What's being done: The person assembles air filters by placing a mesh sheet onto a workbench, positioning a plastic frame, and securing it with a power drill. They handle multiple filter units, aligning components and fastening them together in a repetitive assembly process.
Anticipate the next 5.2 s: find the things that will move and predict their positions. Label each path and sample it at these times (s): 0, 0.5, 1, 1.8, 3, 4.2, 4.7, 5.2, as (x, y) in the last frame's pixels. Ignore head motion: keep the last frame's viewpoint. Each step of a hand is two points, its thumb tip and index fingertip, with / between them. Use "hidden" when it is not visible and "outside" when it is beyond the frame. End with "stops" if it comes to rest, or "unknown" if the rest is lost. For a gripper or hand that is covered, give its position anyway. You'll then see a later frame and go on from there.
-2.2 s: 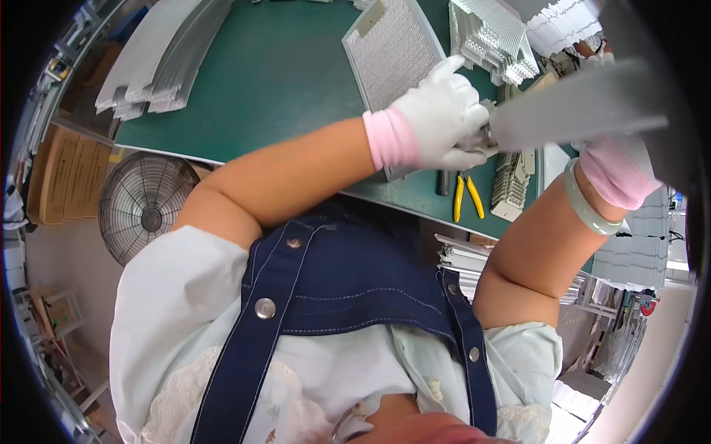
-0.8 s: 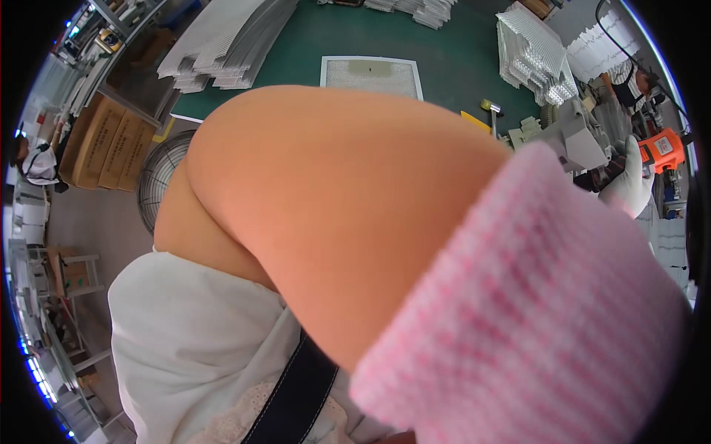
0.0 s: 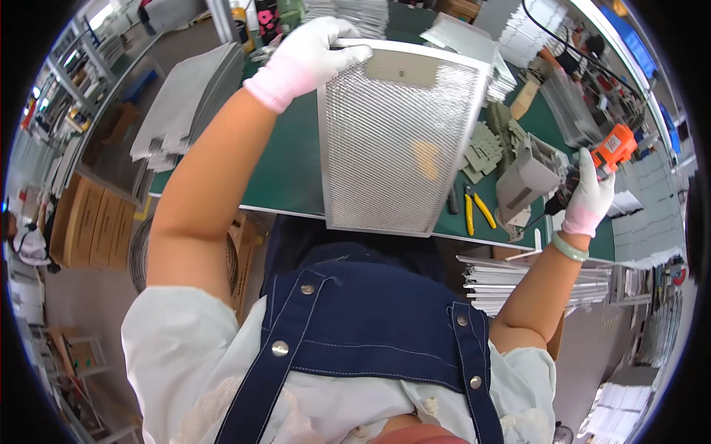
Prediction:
framed mesh filter: (394, 139) (483, 264) (479, 261) (491, 229) (476, 233) (345, 191) (297, 125) (303, 128)
orange power drill with gray screw feeder: (567, 178) (512, 155) (489, 153) hidden (544, 126) (561, 79) (575, 53) (586, 26)
small mallet with black handle: (452, 200) (452, 200) (452, 200) (452, 200) (452, 200) (452, 200) (443, 149) (467, 35)
left hand: (365, 61)/(354, 56) (408, 248)/(418, 239) (417, 263)/(423, 250) (461, 207)/(451, 191) (468, 211)/(458, 192) (243, 205)/(250, 164) (238, 170)/(233, 162) (252, 175)/(250, 164)
right hand: (586, 151)/(594, 154) (562, 125)/(569, 124) (547, 109)/(552, 109) unknown

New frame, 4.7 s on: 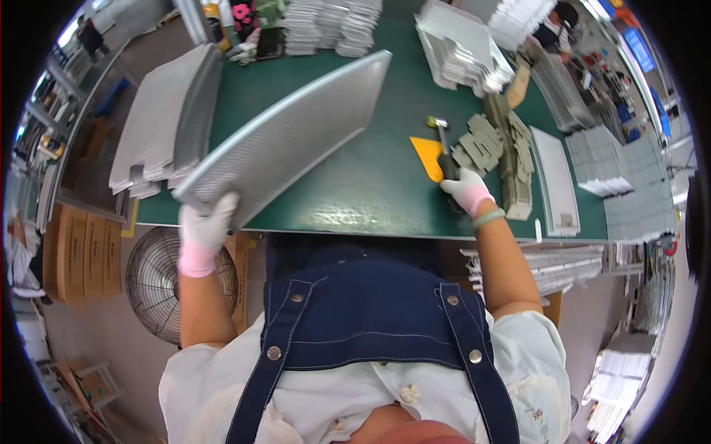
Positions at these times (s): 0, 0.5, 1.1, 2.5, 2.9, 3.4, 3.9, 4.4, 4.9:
framed mesh filter: (291, 139) (302, 144) (310, 166) (561, 186) stops
orange power drill with gray screw feeder: (579, 55) (593, 30) (593, 30) (593, 30) (593, 30) (593, 30) (593, 30) (634, 81) (569, 116)
small mallet with black handle: (444, 150) (496, 50) (412, 136) (429, 142) stops
left hand: (233, 198)/(225, 187) (249, 202)/(245, 188) (326, 250)/(337, 217) (353, 210)/(354, 189) (357, 215)/(357, 193) (360, 210)/(362, 193) (470, 129)/(491, 91) (636, 104)/(637, 85) (550, 180)/(559, 163)
right hand: (444, 184)/(452, 183) (489, 99)/(498, 97) (422, 152)/(426, 149) (566, 227)/(570, 228) (570, 218)/(572, 228) (448, 197)/(452, 195) (513, 190)/(519, 185) (614, 204)/(630, 201) (580, 176)/(588, 162)

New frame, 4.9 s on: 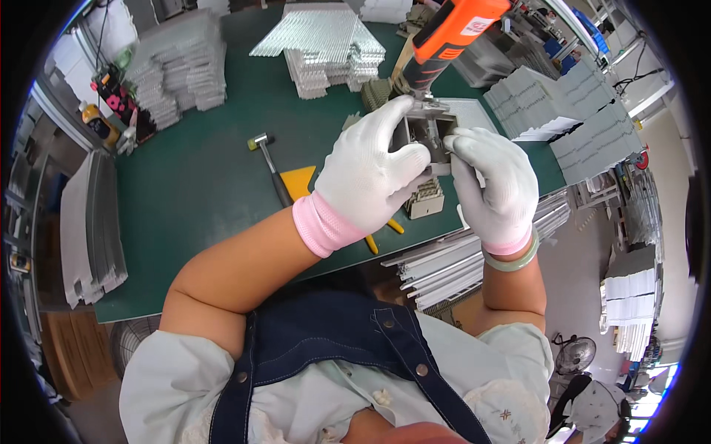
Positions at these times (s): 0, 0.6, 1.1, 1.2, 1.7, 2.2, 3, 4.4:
orange power drill with gray screw feeder: (433, 78) (431, 80) (436, 78) (435, 78) (441, 88) (445, 93) (447, 95) (402, 108)
left hand: (417, 180)/(418, 157) (417, 181)/(414, 159) (419, 185)/(416, 163) (417, 184)/(414, 162) (416, 197)/(413, 175) (414, 206)/(410, 183) (411, 212)/(411, 188) (383, 207)/(372, 193)
right hand: (461, 160)/(458, 141) (455, 175)/(446, 145) (450, 167)/(448, 146) (449, 167)/(443, 147) (451, 174)/(448, 164) (452, 185)/(446, 176) (450, 185)/(447, 161) (389, 94)/(390, 86)

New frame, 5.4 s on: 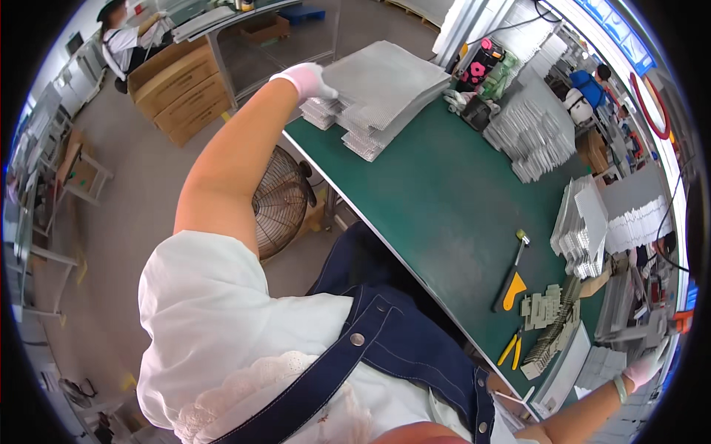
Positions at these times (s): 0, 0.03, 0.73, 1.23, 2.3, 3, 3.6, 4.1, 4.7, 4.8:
orange power drill with gray screw feeder: (664, 324) (662, 314) (647, 364) stops
notched metal mesh sheet: (380, 80) (374, 78) (435, 95) (492, 242) (485, 244) (480, 261) (485, 246) (475, 248) stops
notched metal mesh sheet: hidden hidden hidden hidden hidden (527, 259) (502, 252) (479, 246) stops
left hand: (333, 94)/(323, 81) (321, 95)/(312, 84) (403, 116)/(401, 102) (448, 274)/(465, 250) (551, 61)/(548, 45) (437, 274)/(452, 245) (482, 234)/(477, 208) (453, 239)/(446, 209) stops
right hand: (659, 338)/(667, 332) (659, 337)/(664, 334) (489, 291)/(500, 281) (460, 287)/(482, 268) (458, 287)/(479, 265) (543, 292)/(558, 284) (509, 288)/(534, 281) (478, 281)/(505, 279) stops

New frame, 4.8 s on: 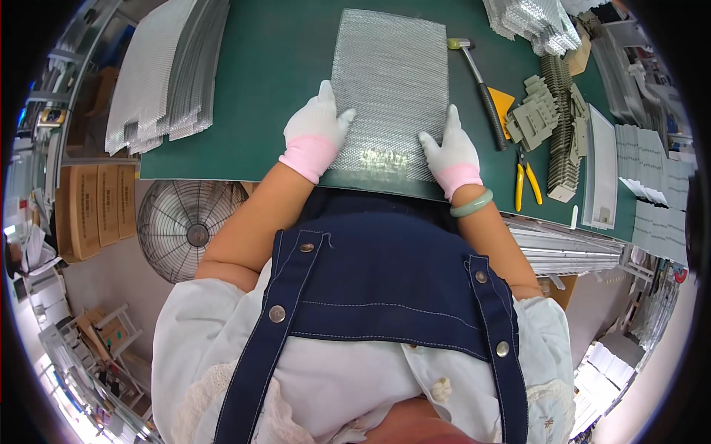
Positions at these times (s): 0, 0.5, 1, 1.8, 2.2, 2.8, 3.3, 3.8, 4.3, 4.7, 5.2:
notched metal mesh sheet: (389, 95) (387, 96) (388, 90) (405, 93) (405, 93) hidden hidden hidden hidden hidden (406, 106)
notched metal mesh sheet: (389, 93) (387, 94) (388, 90) (405, 93) (405, 93) hidden hidden hidden hidden hidden (406, 106)
notched metal mesh sheet: hidden hidden hidden outside outside (420, 104) (405, 104) (406, 102) (406, 101) (404, 100) (408, 106)
yellow-handled cutters: (526, 180) (526, 180) (526, 180) (526, 180) (526, 180) (526, 180) (526, 180) (526, 180) (526, 180) (526, 180) (561, 187)
left hand: (352, 113)/(324, 93) (353, 110)/(347, 79) (363, 118)/(353, 79) (382, 138)/(372, 94) (381, 131)/(369, 85) (381, 116)/(337, 86) (372, 117)/(332, 100) (373, 125)/(337, 111) (381, 128)/(340, 105) (380, 135)/(367, 91) (378, 140)/(370, 96)
right hand: (423, 135)/(455, 108) (426, 134)/(447, 101) (457, 96)/(467, 75) (556, 20)/(556, 23) (590, 24)/(588, 18) (456, 148)/(469, 160) (447, 145)/(461, 152) (444, 151)/(461, 157) (444, 152)/(463, 160) (434, 158)/(447, 131) (504, 152)/(514, 138)

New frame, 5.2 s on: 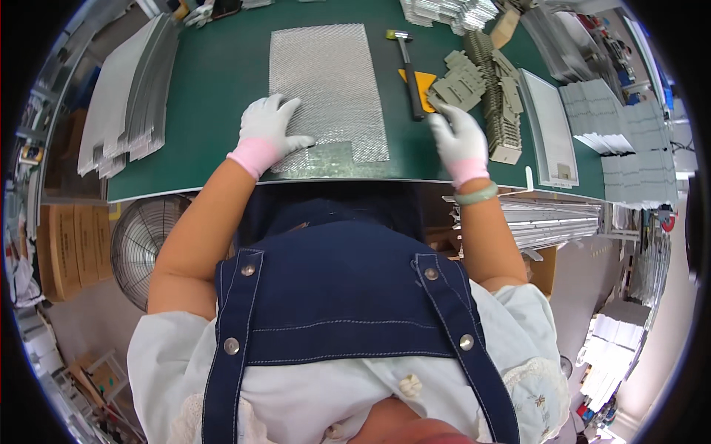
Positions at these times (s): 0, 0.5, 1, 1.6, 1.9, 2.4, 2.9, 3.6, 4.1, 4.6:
notched metal mesh sheet: (327, 102) (341, 103) (346, 111) (341, 119) (341, 119) (341, 114) (341, 115) (340, 124) stops
notched metal mesh sheet: (327, 102) (341, 103) (346, 111) (341, 119) (341, 119) (341, 114) (341, 115) (340, 124) stops
notched metal mesh sheet: (327, 100) (342, 103) (346, 111) (341, 119) (341, 119) (341, 114) (341, 115) (340, 124) stops
yellow-handled cutters: (503, 151) (536, 154) (528, 161) stops
gray-green plastic latch plate: hidden hidden (458, 97) (388, 232) (367, 209) (405, 155) (394, 168) (394, 213) (347, 191) (345, 191)
left hand: (308, 139)/(297, 101) (308, 151)/(301, 112) (310, 155)/(307, 123) (284, 167)/(265, 154) (276, 162)/(305, 184) (294, 151)/(276, 152) (310, 159)/(282, 155) (295, 184)/(266, 169) (316, 176)/(326, 177) (329, 189)/(333, 194)
right hand: (429, 124)/(439, 112) (525, 160)/(531, 163) (450, 107)/(458, 104) (402, 232)/(400, 221) (376, 215)/(367, 216) (417, 153)/(409, 149) (403, 161)/(396, 159) (408, 208)/(393, 207) (362, 191)/(351, 190) (360, 187)/(348, 188)

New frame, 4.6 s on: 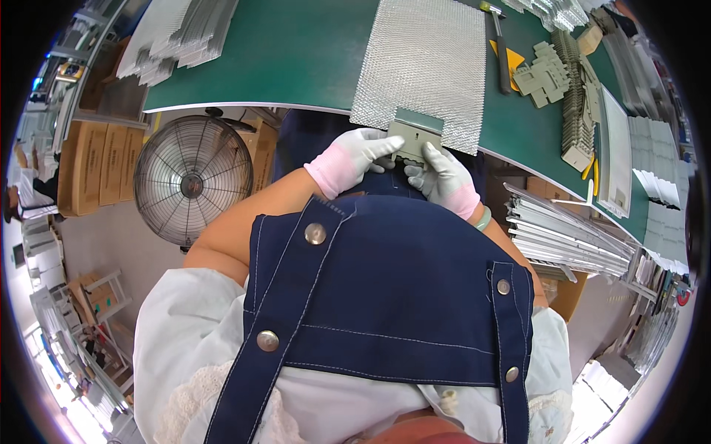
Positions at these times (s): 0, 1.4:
notched metal mesh sheet: (422, 69) (424, 53)
notched metal mesh sheet: (422, 69) (424, 53)
notched metal mesh sheet: (422, 69) (424, 53)
gray-green plastic latch plate: (413, 142) (421, 123)
left hand: (398, 134)/(399, 144) (427, 99)/(440, 67)

